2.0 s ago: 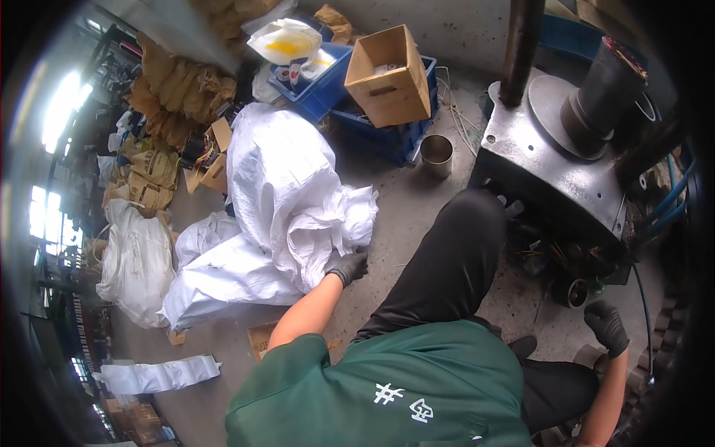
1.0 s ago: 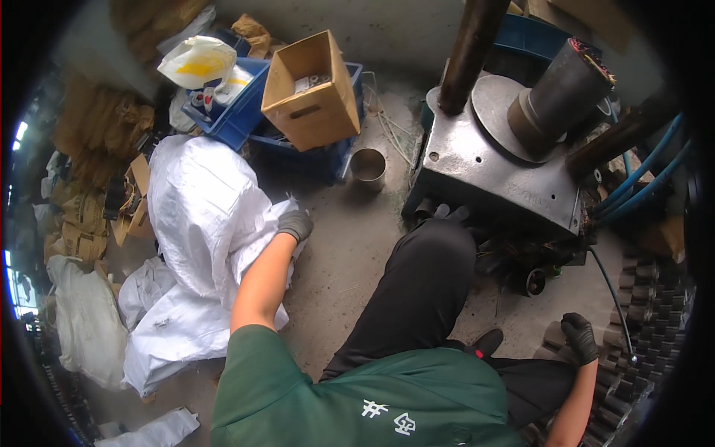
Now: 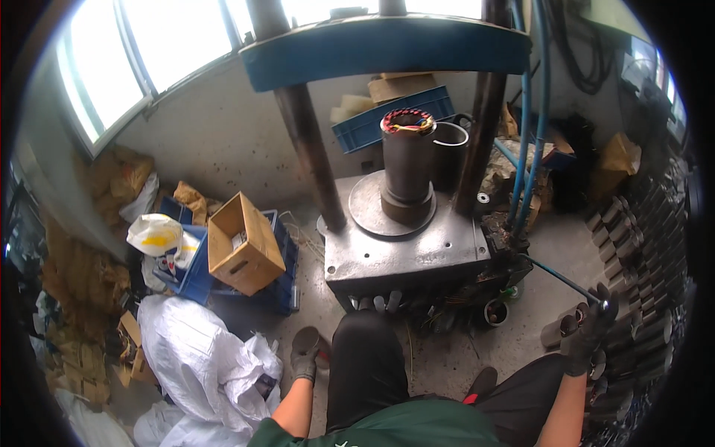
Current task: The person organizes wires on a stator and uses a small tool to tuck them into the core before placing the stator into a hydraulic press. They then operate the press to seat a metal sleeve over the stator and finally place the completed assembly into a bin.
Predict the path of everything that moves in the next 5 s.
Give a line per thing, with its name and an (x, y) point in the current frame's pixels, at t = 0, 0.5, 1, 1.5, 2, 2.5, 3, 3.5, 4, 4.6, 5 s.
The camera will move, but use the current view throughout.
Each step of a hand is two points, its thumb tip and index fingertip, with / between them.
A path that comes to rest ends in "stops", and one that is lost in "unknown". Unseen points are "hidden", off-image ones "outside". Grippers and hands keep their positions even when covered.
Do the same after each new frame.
shiny steel sleeve: (317, 351) (300, 260) (407, 112) (419, 89) (412, 94) (409, 94) (400, 103) stops
blue press lever with ball knob: (564, 279) (558, 231) (560, 240) (565, 254) (565, 255) (562, 259) (546, 289) (536, 290) (534, 292) (528, 279) (553, 238)
left hand: (313, 350)/(300, 343) (241, 273)/(240, 272) (321, 115)/(315, 122) (380, 64)/(363, 74) (385, 68)/(360, 74) (389, 75)/(368, 68) (401, 217)/(382, 194) (402, 213)/(384, 187) stops
right hand: (595, 302)/(608, 285) (584, 201)/(599, 184) (586, 214)/(600, 197) (595, 215)/(595, 212) (594, 219)/(593, 218) (589, 232)/(593, 212) (558, 344)/(553, 333) (548, 352)/(553, 352) (552, 349)/(557, 346) (570, 325)/(565, 318) (604, 187)/(601, 177)

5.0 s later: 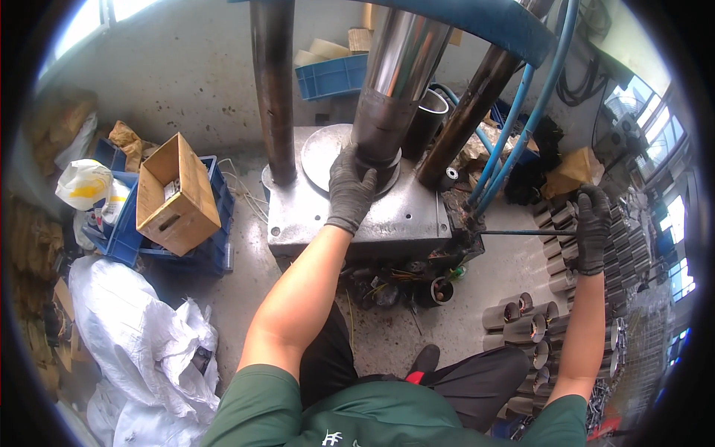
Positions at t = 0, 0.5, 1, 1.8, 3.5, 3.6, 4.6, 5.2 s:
blue press lever with ball knob: (528, 232) (499, 281) (499, 281) (499, 279) (504, 276) stops
right hand: (585, 197)/(583, 187) (508, 345)/(508, 339) (508, 340)/(513, 339) (514, 335)/(519, 338) (527, 330)/(520, 323) stops

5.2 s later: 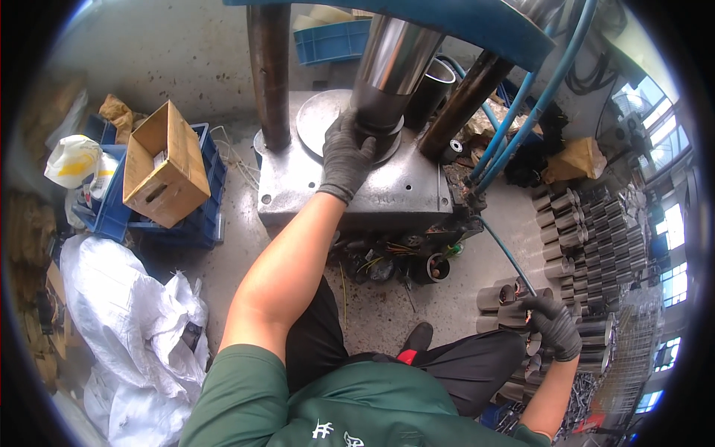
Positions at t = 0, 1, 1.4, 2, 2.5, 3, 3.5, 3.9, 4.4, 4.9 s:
blue press lever with ball knob: (507, 255) (509, 256) (530, 234) (535, 203) (535, 201) (534, 202) (536, 203) (524, 234) (537, 266) (537, 266)
left hand: (370, 140)/(354, 109) (369, 140)/(355, 109) (365, 139)/(354, 111) (381, 196)/(379, 180) (393, 209)/(395, 188) (408, 244)/(410, 234) (419, 253)/(427, 220) (438, 267)/(440, 252) (444, 189)/(440, 177) (386, 136)/(394, 136)
right hand: (532, 317)/(523, 308) (536, 309)/(528, 301) (586, 227)/(584, 219) (583, 151)/(586, 149) (581, 151)/(582, 150) (581, 153)/(583, 151) (582, 154)/(583, 153) (578, 234)/(582, 225) (466, 85)/(472, 52) (382, 41)/(389, 27)

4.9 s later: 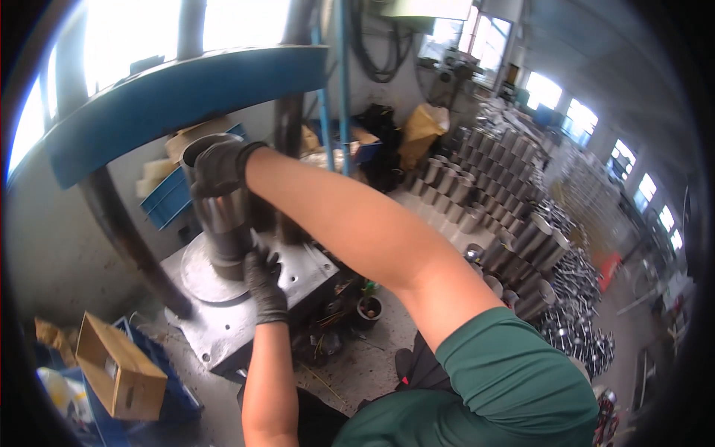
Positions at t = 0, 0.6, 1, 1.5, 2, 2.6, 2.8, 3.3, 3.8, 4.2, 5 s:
shiny steel sleeve: (218, 188) (274, 251) (319, 301) (320, 303) (331, 311) (353, 323) (353, 323) (345, 326) (349, 325) (348, 330) (380, 350)
dark cylindrical press fixture: (230, 241) (231, 254) (270, 266) (256, 266) (273, 266) (297, 283) (300, 281) (290, 286) stops
left hand: (250, 251)/(257, 244) (231, 260)/(239, 250) (259, 259)/(250, 249) (261, 250)/(250, 248) (270, 239)/(256, 241) (284, 242)/(271, 246) (287, 244)/(271, 248) (278, 245)/(262, 248) (282, 245)/(264, 247) (280, 243)/(267, 248) (263, 236)/(248, 235)
right hand: (197, 190)/(197, 169) (291, 291)/(271, 264) (331, 310)/(324, 310) (327, 296)/(315, 300) (345, 308)/(326, 315) (379, 317)/(354, 318) (379, 317)/(363, 319) (371, 324)/(359, 324) (374, 326)/(359, 325) (378, 329)/(353, 328) (404, 338)/(380, 340)

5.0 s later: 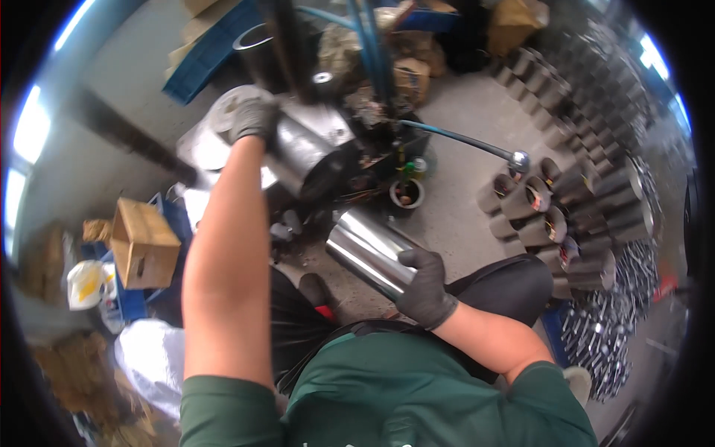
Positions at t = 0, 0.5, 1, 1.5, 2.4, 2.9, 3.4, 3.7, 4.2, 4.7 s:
shiny steel sleeve: (374, 255) (527, 199) (573, 227) (584, 229) hidden hidden hidden hidden hidden hidden
dark cylindrical press fixture: (299, 159) (281, 159) (279, 164) (310, 157) (316, 141) (247, 79) (231, 86) (221, 89) (213, 104) (208, 91)
left hand: (271, 103)/(260, 103) (265, 103)/(250, 109) (267, 105)/(253, 109) (277, 103)/(266, 110) (278, 137)/(291, 151) (227, 114)/(261, 88) (254, 104)/(268, 100) (237, 111)/(236, 107) (290, 116)/(290, 111) (299, 128)/(303, 120)
right hand: (402, 250)/(379, 242) (537, 193)/(529, 188) (573, 220)/(574, 215) (587, 206)/(596, 208) (296, 147)/(301, 138) (228, 118)/(233, 95) (231, 69)/(227, 83) (192, 88)/(216, 72) (201, 97)/(168, 79) (216, 67)/(216, 56)

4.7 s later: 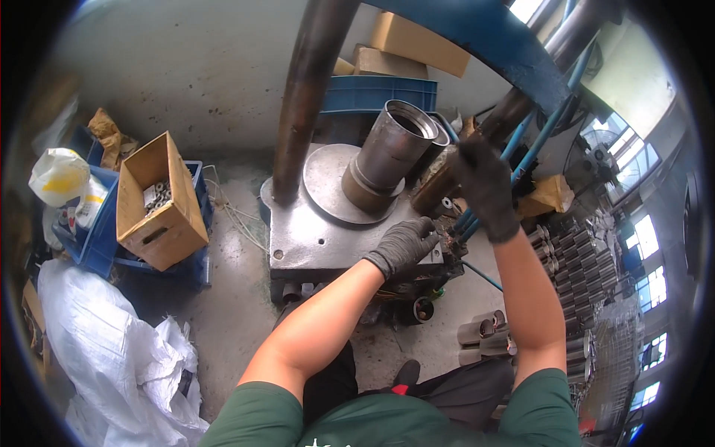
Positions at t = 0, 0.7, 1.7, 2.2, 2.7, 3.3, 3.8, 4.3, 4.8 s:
stator with red windings and loose wires: hidden hidden outside (531, 429) (455, 278) (428, 286) (438, 291) (446, 287) (472, 285)
left hand: (442, 239)/(437, 230) (445, 324)/(451, 316) (421, 349)/(423, 349) (435, 349)/(439, 340) (454, 294)/(450, 272) (423, 293)/(418, 274) (425, 268)/(435, 273) (432, 288)/(436, 283) (445, 288)/(443, 277)
right hand: (457, 158)/(462, 151) (535, 415)/(538, 420) outside (540, 430)/(550, 415) (465, 283)/(478, 266) (448, 282)/(438, 273) (443, 299)/(444, 278) (451, 295)/(452, 277) (503, 280)/(484, 268)

